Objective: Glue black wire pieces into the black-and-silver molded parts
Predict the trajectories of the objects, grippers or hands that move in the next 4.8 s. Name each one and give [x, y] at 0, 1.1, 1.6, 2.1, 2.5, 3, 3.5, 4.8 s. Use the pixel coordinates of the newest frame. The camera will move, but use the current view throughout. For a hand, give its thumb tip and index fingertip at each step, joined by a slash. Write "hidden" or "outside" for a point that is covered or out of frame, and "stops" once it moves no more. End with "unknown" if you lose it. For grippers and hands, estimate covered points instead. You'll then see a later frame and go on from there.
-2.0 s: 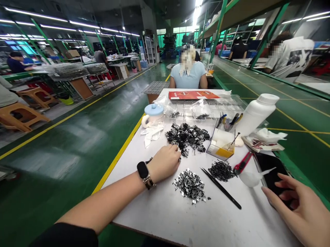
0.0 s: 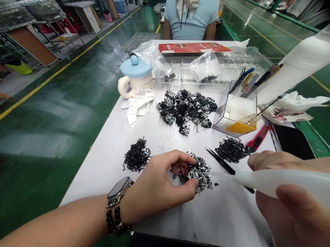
small translucent glue bottle: [286, 185] hidden hidden hidden [215, 138] [205, 131] stops
black-and-silver molded part: [194, 172] [194, 172] [194, 172] [194, 172] [195, 174] [186, 158] [187, 161] [196, 185]
left hand: [194, 181]/[196, 165] [194, 181]/[196, 165] [193, 182]/[196, 166] [193, 181]/[195, 165] [195, 181]/[196, 166] [186, 163]/[186, 151] [187, 166]/[187, 154] [194, 197]/[202, 172]

